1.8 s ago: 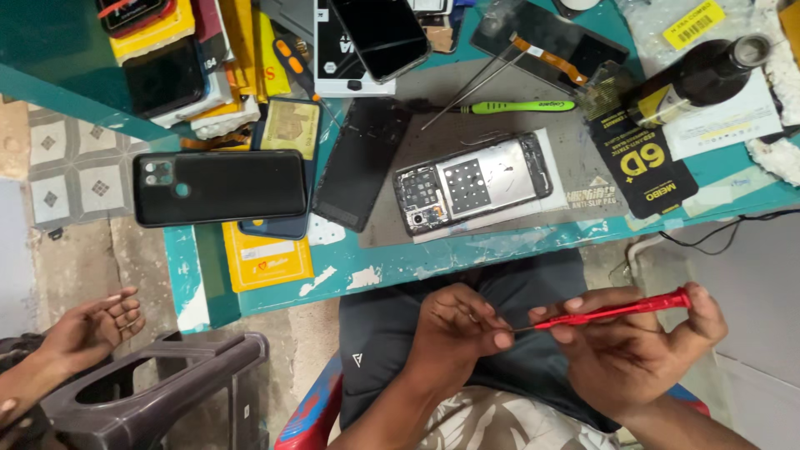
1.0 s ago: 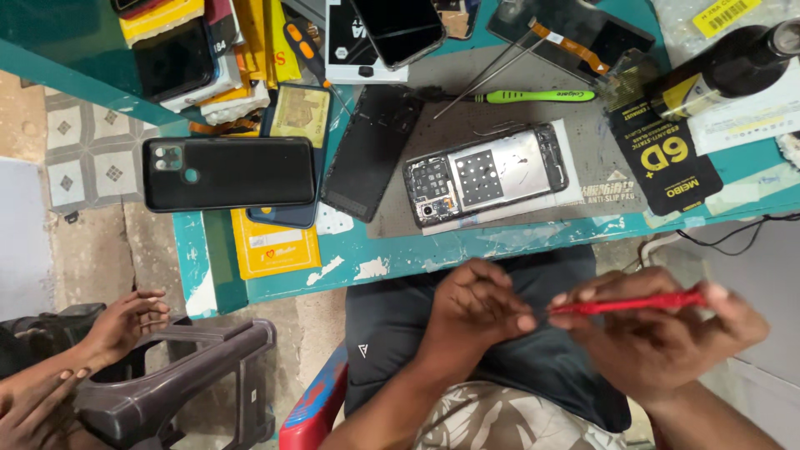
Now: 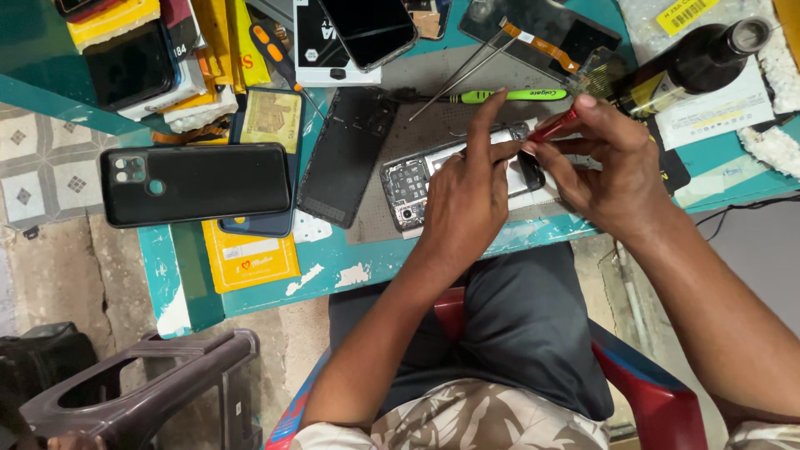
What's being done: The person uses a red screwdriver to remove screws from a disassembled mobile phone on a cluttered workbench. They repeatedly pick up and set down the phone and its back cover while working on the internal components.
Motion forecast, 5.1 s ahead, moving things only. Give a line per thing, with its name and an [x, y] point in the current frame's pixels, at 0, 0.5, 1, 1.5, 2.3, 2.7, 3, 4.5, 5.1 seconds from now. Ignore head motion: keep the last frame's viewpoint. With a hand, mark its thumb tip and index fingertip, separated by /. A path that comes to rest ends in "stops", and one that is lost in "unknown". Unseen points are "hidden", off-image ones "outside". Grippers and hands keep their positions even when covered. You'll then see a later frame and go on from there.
red screwdriver: [554, 126] [558, 122] [561, 118] [560, 131] [586, 127] [589, 128] [580, 129] [557, 121] [545, 120]
left hand: [502, 163]/[494, 91] [500, 165]/[488, 88] [502, 165]/[487, 84] [501, 163]/[485, 85] [527, 157]/[515, 104] [528, 155]/[510, 97] [526, 156]/[510, 97] [497, 162]/[487, 83] [496, 165]/[478, 84]
right hand: [538, 147]/[583, 102] [538, 144]/[586, 94] [540, 143]/[596, 90] [544, 151]/[590, 109] [558, 152]/[640, 114] [560, 152]/[645, 109] [555, 154]/[626, 107] [534, 146]/[589, 97] [536, 151]/[567, 86]

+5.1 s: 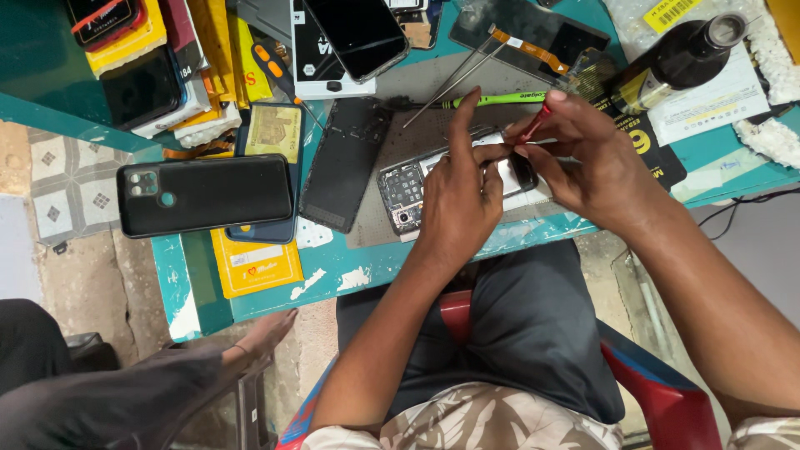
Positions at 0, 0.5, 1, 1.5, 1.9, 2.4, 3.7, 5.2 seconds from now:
red screwdriver: [532, 125] [537, 122] [568, 121] [595, 118] [600, 117] [585, 128] [563, 118] [535, 125]
left hand: [489, 170]/[467, 92] [491, 168]/[467, 89] [490, 185]/[490, 156] [523, 172]/[509, 120] [525, 162]/[509, 117] [526, 165]/[509, 109] [508, 163]/[494, 90] [486, 190]/[472, 124]
right hand: [527, 156]/[549, 92] [532, 149]/[563, 95] [543, 144]/[608, 96] [562, 143]/[663, 86] [565, 144]/[664, 80] [553, 153]/[631, 96] [536, 142]/[602, 84] [518, 145]/[550, 86]

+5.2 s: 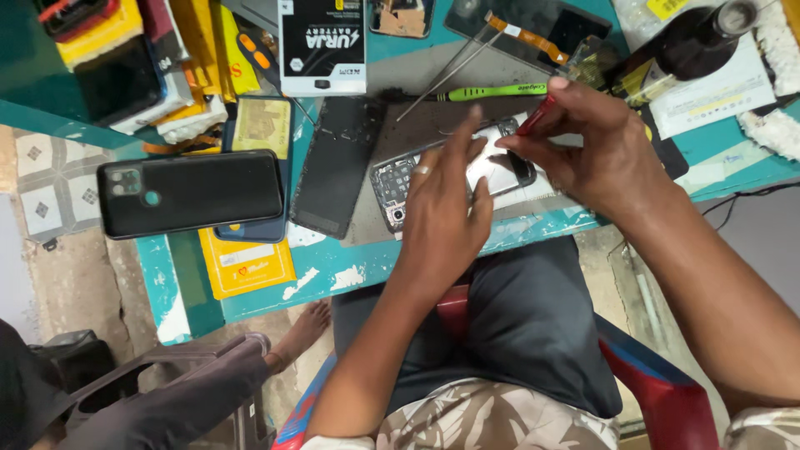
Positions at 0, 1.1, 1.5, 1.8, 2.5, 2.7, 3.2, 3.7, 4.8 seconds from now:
red screwdriver: [531, 119] [534, 110] [542, 112] [528, 116] [522, 94] [465, 138] [478, 133] [592, 176] [512, 234]
disassembled phone with exposed silver frame: [452, 174] [452, 174] [452, 174] [452, 174] [452, 174] [458, 183] [464, 186] [465, 178] [465, 178]
left hand: [481, 185]/[467, 118] [349, 134]/[342, 128] [343, 124]/[340, 128] [347, 136]/[340, 132] [329, 117]/[315, 87] [323, 115]/[310, 89] [376, 183]/[320, 135] [406, 263]/[376, 221] [451, 275]/[422, 248]
right hand: [514, 139]/[547, 78] [521, 137]/[560, 87] [524, 128]/[571, 79] [520, 133]/[549, 86] [532, 135]/[511, 100] [486, 188]/[464, 146] [487, 225]/[464, 138] [547, 200]/[666, 140] [482, 260]/[561, 206]

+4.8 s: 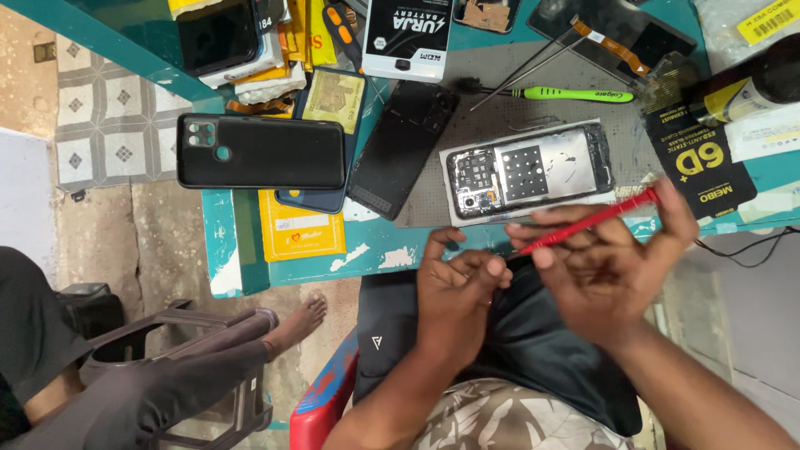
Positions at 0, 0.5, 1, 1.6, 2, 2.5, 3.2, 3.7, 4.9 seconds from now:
red screwdriver: [585, 222] [510, 183] [492, 199] [486, 200] [485, 187] [489, 187] [483, 193] [479, 197] [673, 151]
left hand: [499, 262]/[468, 234] [482, 214]/[438, 164] [472, 230]/[436, 179] [471, 231]/[435, 180] [475, 225]/[425, 150] [479, 218]/[431, 139] [473, 218]/[434, 143] [480, 211]/[442, 151] [390, 119]/[383, 118]
right hand: [542, 247]/[650, 197] [498, 212]/[525, 158] [489, 219]/[506, 184] [486, 222]/[493, 184] [488, 212]/[497, 168] [483, 212]/[493, 169] [479, 223]/[474, 198] [477, 215]/[481, 190] [619, 178]/[734, 142]

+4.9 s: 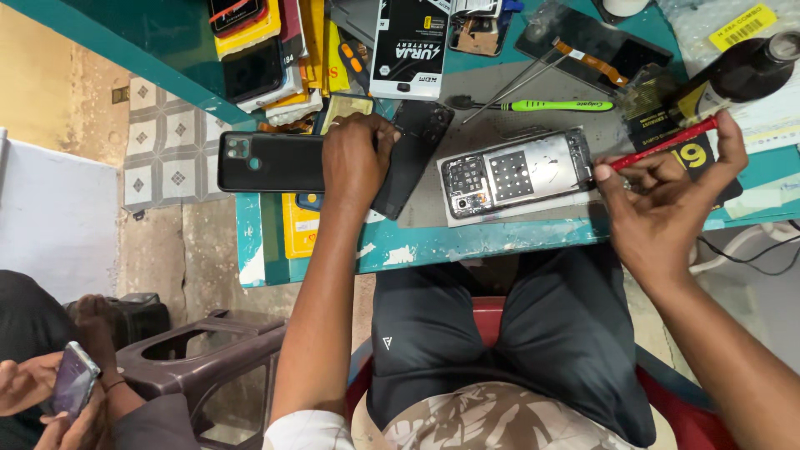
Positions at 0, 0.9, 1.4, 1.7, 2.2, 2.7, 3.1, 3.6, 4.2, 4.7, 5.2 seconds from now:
red screwdriver: [652, 151] [689, 114] [704, 118] [706, 121] [710, 125] [678, 124] [630, 165] [612, 173] [598, 168] [619, 170] [610, 176]
left hand: [395, 133]/[389, 133] [485, 165]/[473, 136] [556, 175]/[541, 142] [563, 179]/[550, 144] [572, 177]/[554, 143] [584, 180]/[554, 131] [569, 198]/[569, 126] [562, 202]/[559, 131] [574, 197]/[555, 117] [580, 203]/[578, 154] [572, 222]/[560, 134]
right hand: [607, 180]/[705, 139] [623, 155]/[788, 71] [629, 158]/outside [635, 159]/outside [630, 165]/outside [633, 170]/[752, 94] [603, 187]/[667, 147] [597, 196]/[646, 153] [590, 193]/[621, 140] [596, 192]/[643, 141] [594, 194]/[645, 152]

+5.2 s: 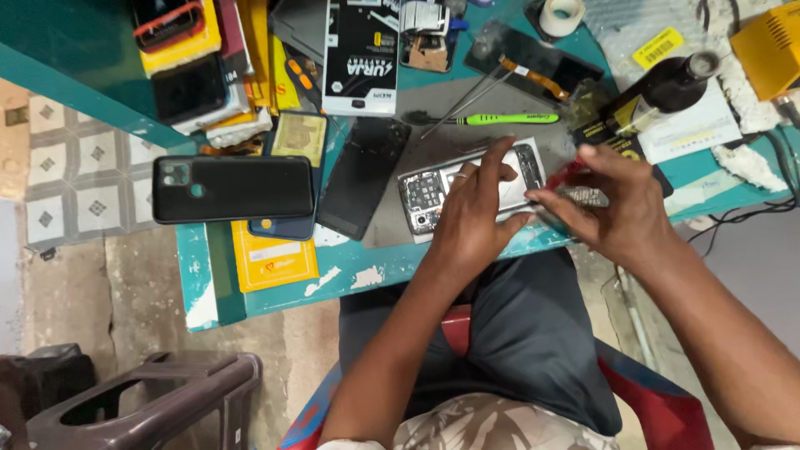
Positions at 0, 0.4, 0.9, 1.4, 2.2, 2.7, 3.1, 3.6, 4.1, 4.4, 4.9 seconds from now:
red screwdriver: [561, 176] [568, 159] [650, 166] [632, 171] [631, 175] [634, 175] [629, 173] [642, 169] [573, 254] [576, 289] [589, 306]
left hand: [530, 222]/[510, 136] [534, 214]/[518, 133] [525, 204]/[540, 193] [527, 195]/[526, 189] [374, 141]/[371, 132] [380, 135]/[385, 133] [387, 144]/[378, 131] [387, 144]/[363, 150] [428, 294]/[407, 275] [455, 314]/[439, 289] [474, 317]/[460, 281]
right hand: [547, 194]/[593, 151] [556, 182]/[590, 135] [622, 180]/[714, 158] [611, 196]/[692, 174] [606, 178]/[625, 174] [609, 189]/[629, 183] [606, 186]/[685, 163] [621, 190]/[714, 160] [567, 263]/[634, 222] [547, 293]/[636, 262] [651, 292]/[565, 301]

